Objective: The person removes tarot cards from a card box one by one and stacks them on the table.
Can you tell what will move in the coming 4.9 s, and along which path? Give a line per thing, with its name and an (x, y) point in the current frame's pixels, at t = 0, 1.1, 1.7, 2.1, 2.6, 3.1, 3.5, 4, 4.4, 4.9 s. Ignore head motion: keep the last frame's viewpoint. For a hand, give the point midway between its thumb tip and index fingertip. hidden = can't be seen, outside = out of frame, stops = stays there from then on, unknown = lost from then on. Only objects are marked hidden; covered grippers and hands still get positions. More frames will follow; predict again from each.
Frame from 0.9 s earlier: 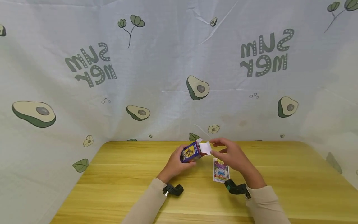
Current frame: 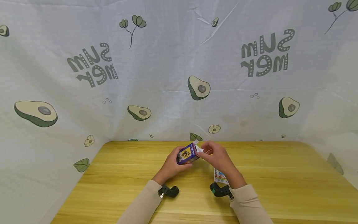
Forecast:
tarot card with red figure on black: hidden (198, 150) (202, 151) (203, 152) (205, 151) (208, 148) (214, 146) (219, 148) (225, 153) (225, 157)
right hand: (206, 152) (208, 154) (213, 152) (216, 152) (222, 149) (226, 146) (234, 147) (239, 148) (241, 148) (241, 150)

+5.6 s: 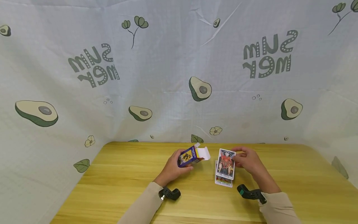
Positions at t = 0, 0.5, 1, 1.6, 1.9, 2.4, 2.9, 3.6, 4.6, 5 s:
tarot card with red figure on black: (226, 164) (226, 169) (225, 170) (224, 171) stops
right hand: (240, 155) (238, 160) (236, 161) (236, 163) (236, 163) stops

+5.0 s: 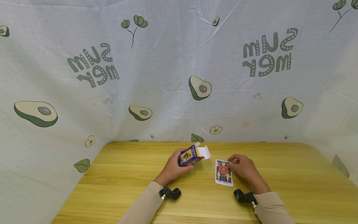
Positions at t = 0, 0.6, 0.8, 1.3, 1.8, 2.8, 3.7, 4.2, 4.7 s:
right hand: (236, 165) (236, 165) (236, 164) (234, 158) (226, 153) (216, 152) (211, 156) (209, 158) (209, 159)

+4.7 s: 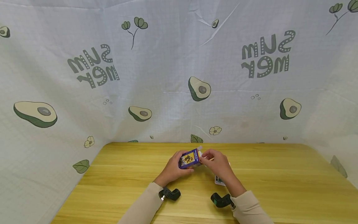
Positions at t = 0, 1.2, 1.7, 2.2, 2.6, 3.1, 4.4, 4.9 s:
tarot card with robed figure on yellow: (200, 155) (201, 155) (202, 155) (203, 155) (203, 155) (205, 154) (208, 153) (212, 152)
right hand: (208, 159) (210, 159) (212, 157) (214, 156) (216, 155) (218, 154) (225, 151) (232, 150)

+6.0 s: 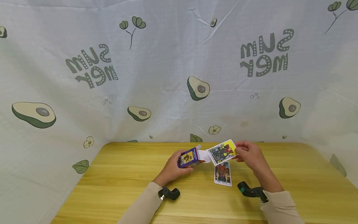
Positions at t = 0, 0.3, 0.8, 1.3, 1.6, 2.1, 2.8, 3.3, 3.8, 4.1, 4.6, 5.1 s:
tarot card with robed figure on yellow: (222, 152) (224, 153) (226, 154) (228, 156) (228, 158) (228, 160) (227, 166) (225, 169) stops
right hand: (242, 148) (243, 148) (242, 148) (242, 148) (242, 149) (242, 151) (238, 157) (235, 160) stops

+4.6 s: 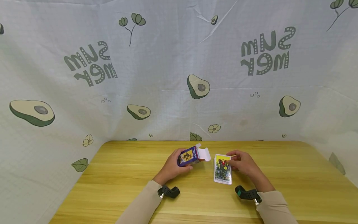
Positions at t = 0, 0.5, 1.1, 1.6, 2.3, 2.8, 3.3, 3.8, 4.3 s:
right hand: (234, 160) (234, 161) (234, 162) (234, 163) (233, 164) (233, 163) (233, 157) (227, 152) (222, 149)

